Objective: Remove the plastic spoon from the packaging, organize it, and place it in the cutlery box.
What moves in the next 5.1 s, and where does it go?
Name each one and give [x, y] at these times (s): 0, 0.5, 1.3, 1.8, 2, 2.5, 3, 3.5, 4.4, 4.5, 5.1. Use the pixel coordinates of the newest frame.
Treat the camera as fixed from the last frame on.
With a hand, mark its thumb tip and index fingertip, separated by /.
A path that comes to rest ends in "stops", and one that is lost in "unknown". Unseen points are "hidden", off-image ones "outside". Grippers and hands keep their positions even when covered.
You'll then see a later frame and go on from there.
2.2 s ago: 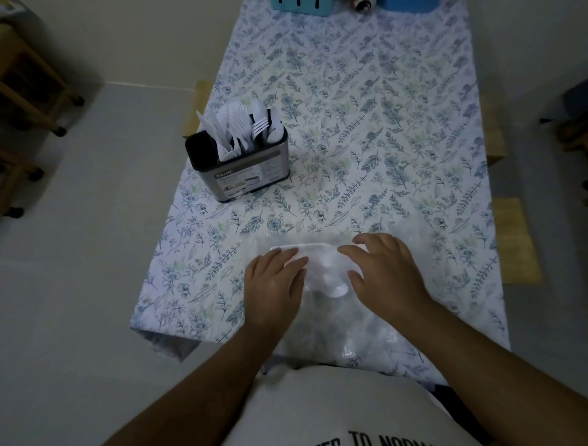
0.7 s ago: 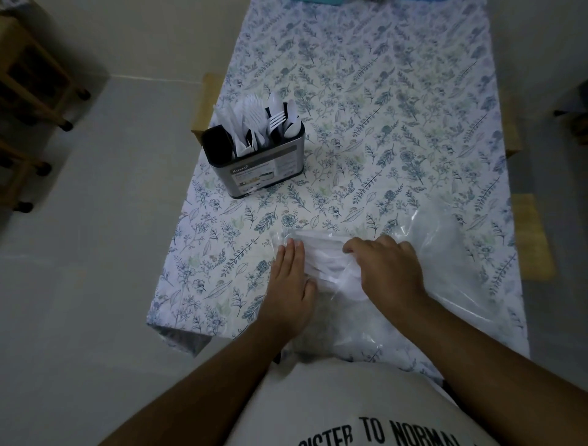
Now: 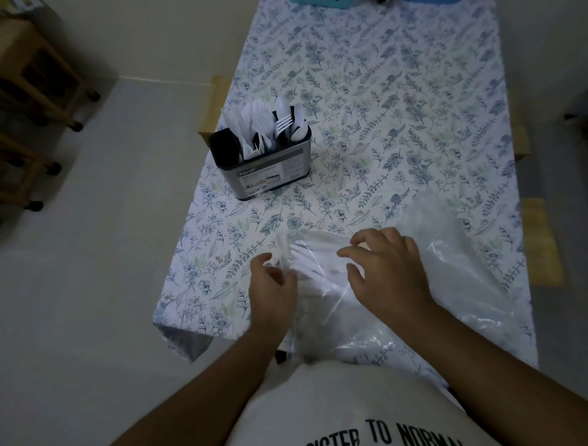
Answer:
clear plastic packaging bag: [418, 280] [408, 272] [410, 263] [412, 265] [415, 265] [420, 253] [412, 252] [374, 212] stops
bunch of white plastic knives: [320, 264] hidden hidden hidden hidden [299, 264] [261, 262] [310, 241] [307, 248] [306, 245] [304, 243]
bunch of white plastic forks: hidden hidden hidden hidden hidden hidden hidden hidden [298, 244] [289, 244] [268, 241]
bunch of white plastic spoons: hidden hidden hidden hidden hidden [305, 279] [262, 280] [322, 251] [321, 268] [325, 278] [336, 270]
left hand: [291, 269]/[272, 256] [323, 262]/[324, 261] [339, 287]/[329, 245] [331, 268]/[333, 246] [329, 267]/[330, 253] [295, 288]/[281, 282] [269, 291]/[259, 290] [314, 272]/[294, 264] [294, 267]/[288, 274] [284, 264]/[283, 278] [277, 261]/[270, 262]
right hand: [353, 271]/[344, 257] [307, 284]/[330, 265] [360, 258]/[351, 235] [371, 257]/[353, 229] [369, 258]/[355, 230] [330, 270]/[347, 216] [335, 273]/[319, 253] [340, 299]/[327, 302] [322, 291]/[312, 270] [329, 290]/[318, 270] [312, 270]/[305, 253]

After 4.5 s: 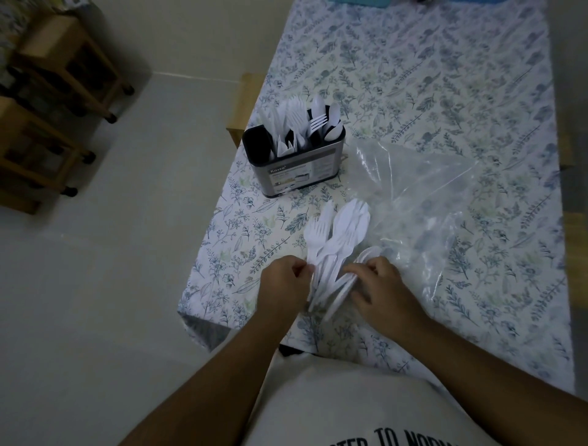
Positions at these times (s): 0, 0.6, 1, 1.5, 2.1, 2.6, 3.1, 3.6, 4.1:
bunch of white plastic knives: [338, 246] [339, 245] [343, 239] [351, 240] [364, 239] [353, 240] [369, 261] [359, 258] [369, 254]
bunch of white plastic forks: [315, 244] [294, 240] [293, 237] [288, 243] stops
bunch of white plastic spoons: [351, 280] [363, 272] [363, 279] [409, 271] stops
left hand: [309, 263]/[307, 277] [302, 260]/[295, 260] [342, 263]/[321, 248] [352, 260]/[333, 265] [365, 266]/[351, 270] [291, 250]/[316, 250] [307, 275]/[300, 277] [335, 270]/[333, 275] [298, 260]/[298, 264]
right hand: [353, 293]/[343, 272] [338, 271]/[331, 254] [368, 269]/[363, 258] [372, 277]/[362, 264] [346, 237]/[336, 244] [330, 232]/[326, 241] [342, 255]/[342, 256] [332, 253]/[326, 261] [345, 250]/[346, 249]

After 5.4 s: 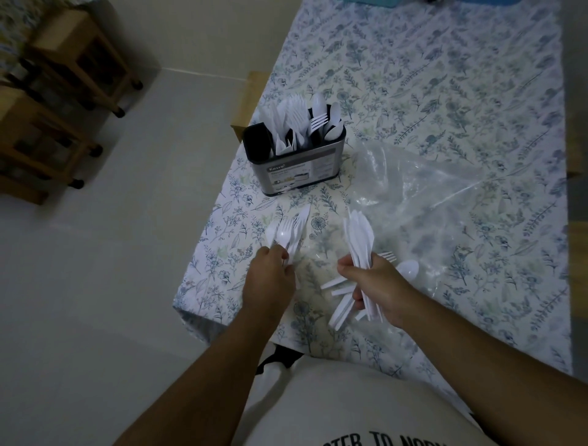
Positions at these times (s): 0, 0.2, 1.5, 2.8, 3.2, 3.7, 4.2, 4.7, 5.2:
bunch of white plastic knives: [363, 255] [371, 256] [381, 230] [337, 215] [325, 216] [260, 92] [257, 109] [260, 137] [260, 141]
left hand: [289, 262]/[284, 256] [286, 261]/[285, 259] [317, 245]/[347, 247] [335, 232]/[340, 255] [320, 231]/[322, 251] [243, 107]/[253, 112] [240, 120]/[241, 133] [246, 143]/[245, 120] [267, 232]/[260, 234]
right hand: [340, 269]/[342, 268] [351, 267]/[353, 267] [347, 227]/[348, 229] [349, 224]/[334, 240] [328, 228]/[322, 241] [257, 106]/[245, 107] [248, 119]/[249, 106] [249, 140]/[259, 127] [289, 217]/[286, 211]

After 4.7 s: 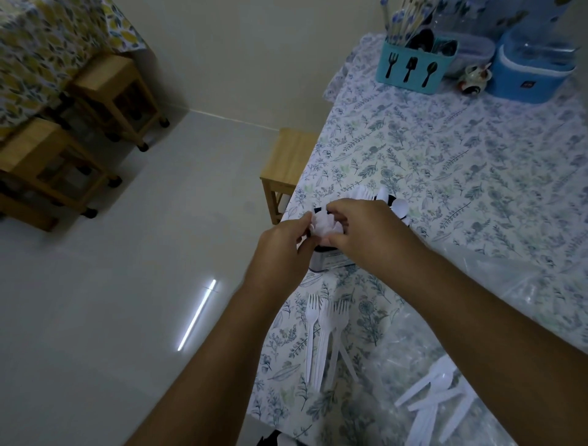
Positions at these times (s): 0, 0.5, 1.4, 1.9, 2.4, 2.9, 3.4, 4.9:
bunch of white plastic forks: [326, 337] [329, 340] [338, 341] [349, 339] [363, 338] [374, 352] [385, 354] [482, 406]
left hand: [314, 234]/[313, 210] [320, 320]/[311, 321] [352, 360]/[349, 373] [335, 346]/[333, 355] [307, 314]/[306, 316] [342, 322]/[342, 329] [349, 319]/[342, 337] [445, 389]/[440, 376]
right hand: [322, 235]/[330, 221] [356, 318]/[354, 311] [354, 350]/[348, 345] [353, 347]/[350, 353] [366, 345]/[357, 348] [367, 346]/[363, 338] [381, 347]/[381, 335] [488, 414]/[487, 403]

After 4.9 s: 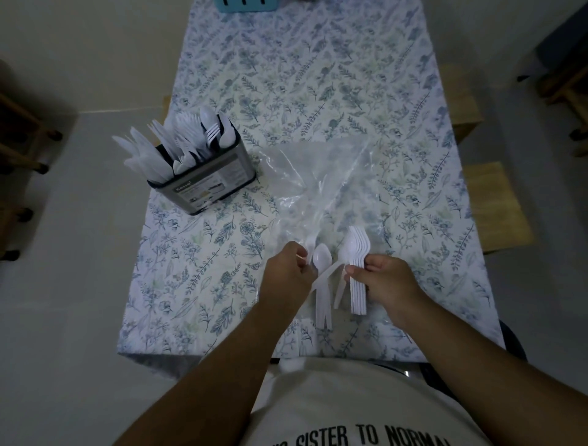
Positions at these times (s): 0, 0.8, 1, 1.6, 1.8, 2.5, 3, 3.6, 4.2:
bunch of white plastic forks: [356, 269] [296, 242] [293, 244] [271, 232] [259, 224] [189, 99] [189, 121] [190, 136] [190, 136]
bunch of white plastic spoons: [326, 280] [326, 280] [326, 280] [326, 280] [326, 280] [326, 280] [326, 280] [326, 280] [348, 264]
left hand: [313, 266]/[308, 257] [274, 237]/[273, 231] [254, 238]/[252, 230] [269, 231]/[258, 229] [258, 226]/[253, 224] [167, 95]/[165, 74] [169, 117]/[139, 80] [300, 263]/[298, 264] [345, 292]/[339, 293]
right hand: [349, 271]/[348, 263] [289, 252]/[281, 250] [280, 249]/[274, 247] [266, 251]/[267, 249] [261, 244]/[257, 240] [175, 102]/[171, 82] [189, 126]/[186, 93] [331, 243]/[325, 240] [348, 249]/[348, 249]

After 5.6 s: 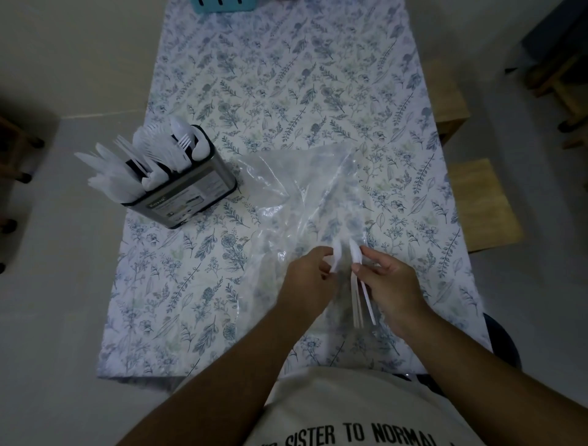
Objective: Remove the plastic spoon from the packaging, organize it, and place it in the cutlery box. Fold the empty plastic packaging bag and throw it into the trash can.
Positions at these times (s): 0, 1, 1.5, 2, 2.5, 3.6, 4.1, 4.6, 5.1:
clear plastic packaging bag: [301, 230] [301, 230] [301, 230] [298, 226] [315, 228] [319, 261] [321, 275] [315, 280] [299, 307]
bunch of white plastic spoons: [356, 276] [171, 94] [183, 115] [198, 144] stops
left hand: [334, 273]/[337, 253] [146, 87]/[133, 49] [154, 105]/[146, 80] [273, 274]/[275, 241] [290, 223]/[293, 183] [300, 240]/[294, 190] [268, 232]/[270, 237] [265, 251]/[263, 253] [254, 259]/[253, 246]
right hand: [353, 267]/[358, 245] [158, 92]/[160, 66] [176, 118]/[172, 97] [316, 266]/[310, 250] [339, 225]/[325, 196] [340, 260]/[341, 203] [372, 245]/[381, 231] [400, 248]/[378, 262] [356, 280]/[362, 272]

